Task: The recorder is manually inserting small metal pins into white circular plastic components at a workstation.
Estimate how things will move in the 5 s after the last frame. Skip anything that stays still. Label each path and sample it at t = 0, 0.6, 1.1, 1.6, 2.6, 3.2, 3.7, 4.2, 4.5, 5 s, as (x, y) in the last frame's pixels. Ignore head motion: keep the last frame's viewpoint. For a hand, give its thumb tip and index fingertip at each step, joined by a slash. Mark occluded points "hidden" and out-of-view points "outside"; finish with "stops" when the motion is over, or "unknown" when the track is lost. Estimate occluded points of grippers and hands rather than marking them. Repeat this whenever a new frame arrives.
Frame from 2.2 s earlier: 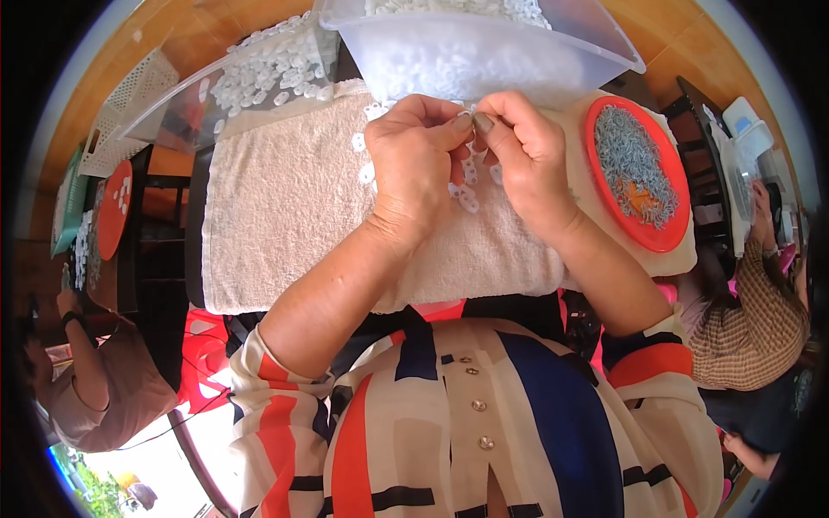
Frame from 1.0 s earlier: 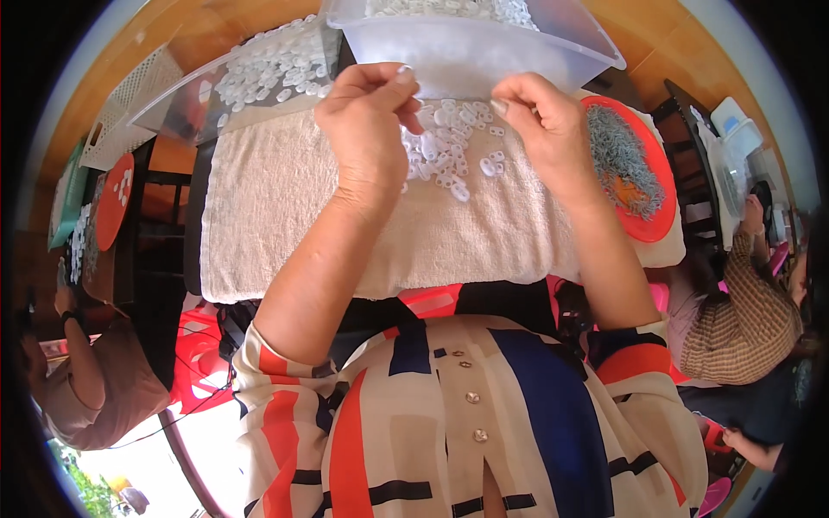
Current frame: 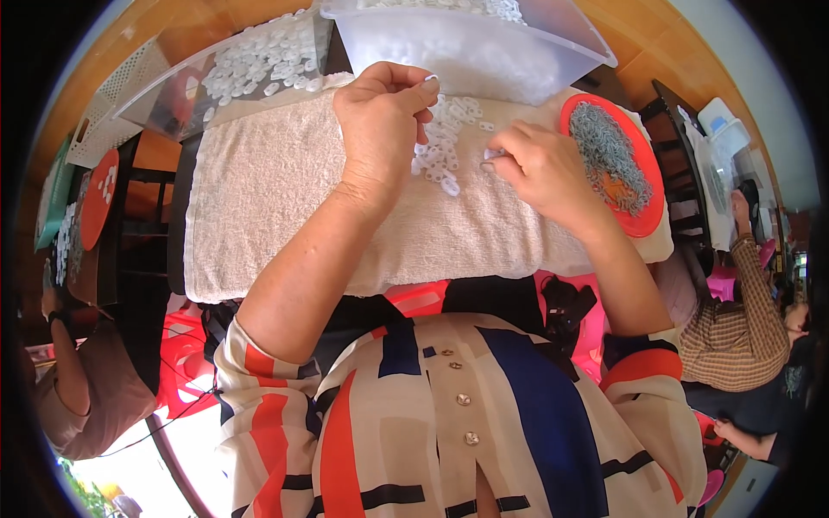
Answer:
small white plastic insert: (431, 79) (453, 94) (456, 94) (459, 96) (474, 105) (415, 63) hidden hidden hidden hidden
white oval plastic shell: (491, 154) (476, 169) (479, 87) (472, 89) (485, 99) (421, 58) hidden hidden hidden hidden
left hand: (434, 81)/(431, 84) (453, 96)/(450, 96) (454, 94)/(452, 98) (456, 98)/(451, 101) (476, 110)/(485, 96) (417, 65)/(415, 60) (323, 21)/(320, 2) (459, 173)/(463, 172) (479, 171)/(487, 161) (481, 177)/(490, 171)
right hand: (505, 155)/(503, 148) (492, 161)/(488, 155) (488, 90)/(478, 90) (484, 91)/(475, 95) (495, 98)/(486, 118) (490, 82)/(470, 102) (559, 74)/(542, 77) (571, 148)/(564, 141) (549, 151)/(543, 151) (551, 158)/(544, 157)

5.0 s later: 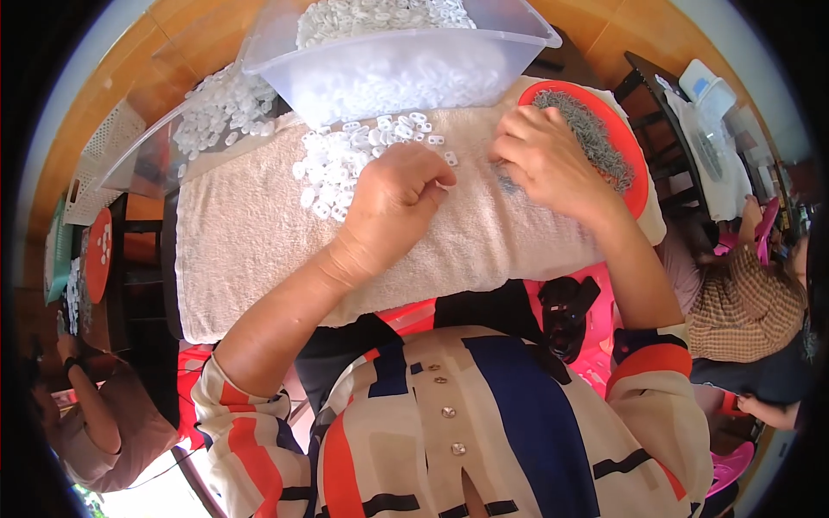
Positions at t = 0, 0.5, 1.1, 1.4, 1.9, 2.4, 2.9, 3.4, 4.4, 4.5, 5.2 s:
small white plastic insert: (443, 185) (458, 180) (487, 163) (502, 155) (511, 160) hidden hidden hidden hidden hidden hidden
left hand: (436, 192)/(443, 185) (448, 183)/(451, 175) (465, 176)/(470, 172) (487, 149)/(486, 162) (495, 156)/(496, 170) (492, 161)/(493, 176) (484, 156)/(485, 173) (479, 148)/(480, 172) (473, 147)/(479, 161) (474, 146)/(480, 159) (474, 147)/(474, 157)
right hand: (512, 157)/(504, 157) (517, 166)/(508, 166) (505, 165)/(499, 157) (511, 156)/(509, 148) (513, 165)/(517, 155) (517, 165)/(512, 144) (512, 157)/(509, 136) (509, 149)/(514, 130) (508, 143)/(506, 124) (510, 138)/(508, 122) (499, 149)/(499, 151)

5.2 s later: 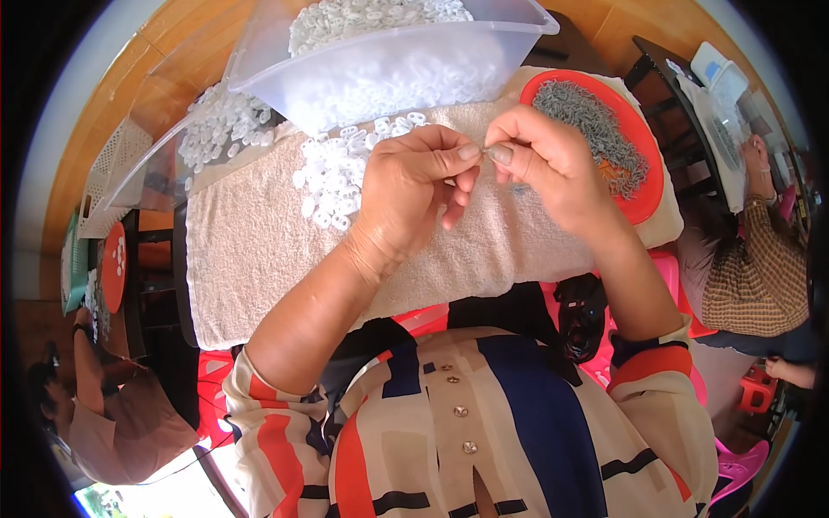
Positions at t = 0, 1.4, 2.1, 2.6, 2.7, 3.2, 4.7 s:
small metal pin: (483, 150) (471, 83) (468, 91) (464, 96) (466, 95) (459, 104) (388, 121)
small white plastic insert: hidden (459, 165) (459, 165) (459, 165) (459, 165) (445, 128) (386, 138)
left hand: (472, 147)/(473, 157) (435, 134)/(440, 139) (439, 167)/(443, 161) (434, 153)/(442, 143) (440, 159)/(449, 154) (437, 125)/(439, 127) (381, 134)/(397, 135)
right hand: (498, 148)/(499, 150) (482, 88)/(475, 81) (483, 98)/(477, 94) (476, 101)/(470, 97) (477, 102)/(472, 97) (471, 107)/(468, 104) (403, 116)/(403, 114)

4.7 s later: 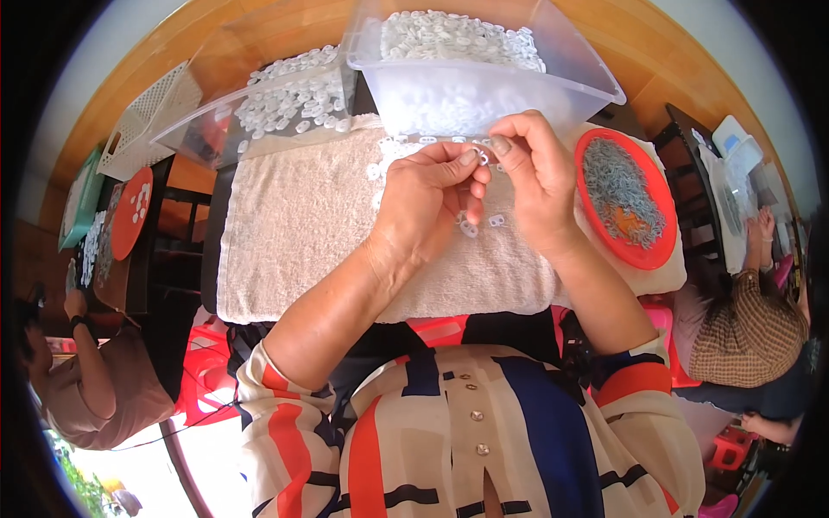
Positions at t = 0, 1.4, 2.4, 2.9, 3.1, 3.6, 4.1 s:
small white plastic insert: (481, 157) (470, 155) (469, 163) (302, 104) (299, 110) (320, 107) (374, 111)
left hand: (469, 151)/(480, 156) (467, 155)/(467, 160) (469, 163)/(468, 169) (315, 109)/(317, 110) (308, 108)/(310, 112) (325, 106)/(330, 108) (374, 112)/(378, 114)
right hand: (497, 142)/(497, 140) (489, 149)/(490, 145) (482, 160)/(481, 169) (428, 149)/(427, 143) (391, 167)/(388, 160) (383, 167)/(371, 164) (393, 177)/(389, 175)

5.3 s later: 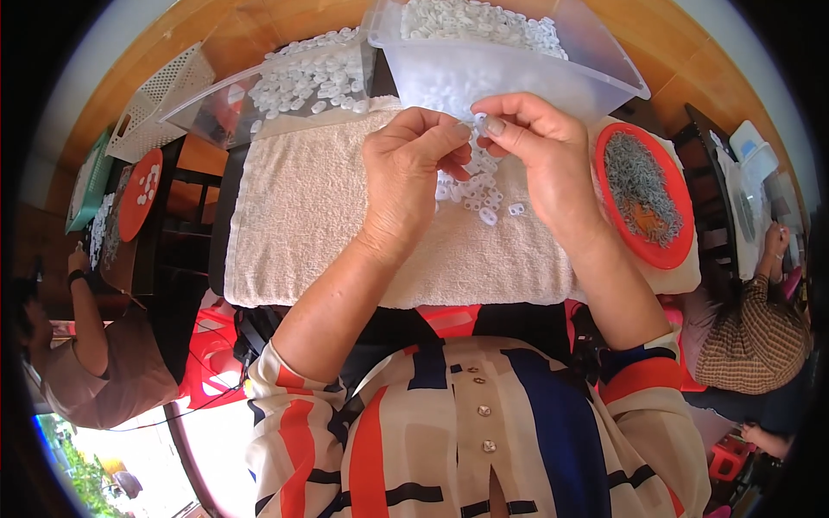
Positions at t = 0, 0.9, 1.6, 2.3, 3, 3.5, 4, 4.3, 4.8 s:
small white plastic insert: (468, 127) (479, 143) hidden hidden hidden hidden hidden hidden hidden
small white plastic insert: hidden hidden hidden hidden (501, 145) (481, 129) (481, 128) (484, 128) (486, 139)
small metal pin: hidden hidden hidden hidden (539, 148) (490, 127) (492, 132) (492, 134) (492, 147)
left hand: (459, 125)/(460, 131) (485, 152)/(486, 130) outside (507, 155)/(515, 155) (494, 146)/(501, 137) (466, 122)/(480, 129) (474, 126)/(480, 133) (477, 129)/(481, 135) (482, 139)/(481, 143)
right hand: (490, 120)/(476, 110) (497, 133)/(486, 150) (560, 77)/(536, 90) (582, 160)/(580, 157) (553, 153)/(549, 149) (507, 123)/(503, 122) (508, 132)/(498, 126) (508, 134)/(500, 124) (502, 147)/(499, 142)

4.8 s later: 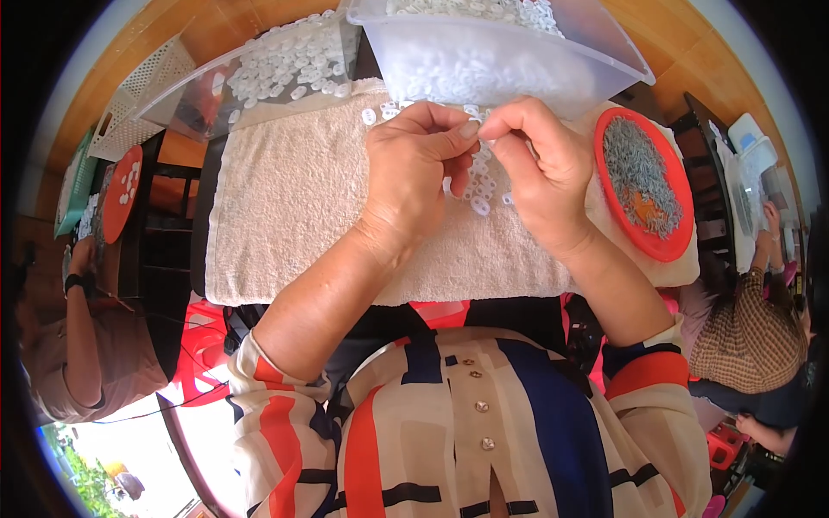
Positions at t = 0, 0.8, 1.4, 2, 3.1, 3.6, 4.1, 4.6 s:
small white plastic insert: (475, 124) (476, 116) (471, 129) (457, 101) (464, 112) (470, 113) (486, 121) (485, 130)
white oval plastic shell: (481, 206) (481, 206) (481, 206) hidden (485, 111) (483, 116) (500, 117) (496, 126)
left hand: (471, 124)/(469, 128) (467, 119)/(469, 123) (463, 127)/(465, 133) (450, 103)/(451, 109) (458, 113)/(454, 119) (462, 115)/(461, 121) (484, 122)/(499, 106) (488, 132)/(496, 120)
right hand: (492, 132)/(490, 127) (498, 120)/(497, 119) (487, 131)/(483, 131) (492, 199)/(500, 197) (490, 106)/(485, 120) (492, 112)/(484, 121) (509, 112)/(496, 127) (504, 120)/(493, 142)

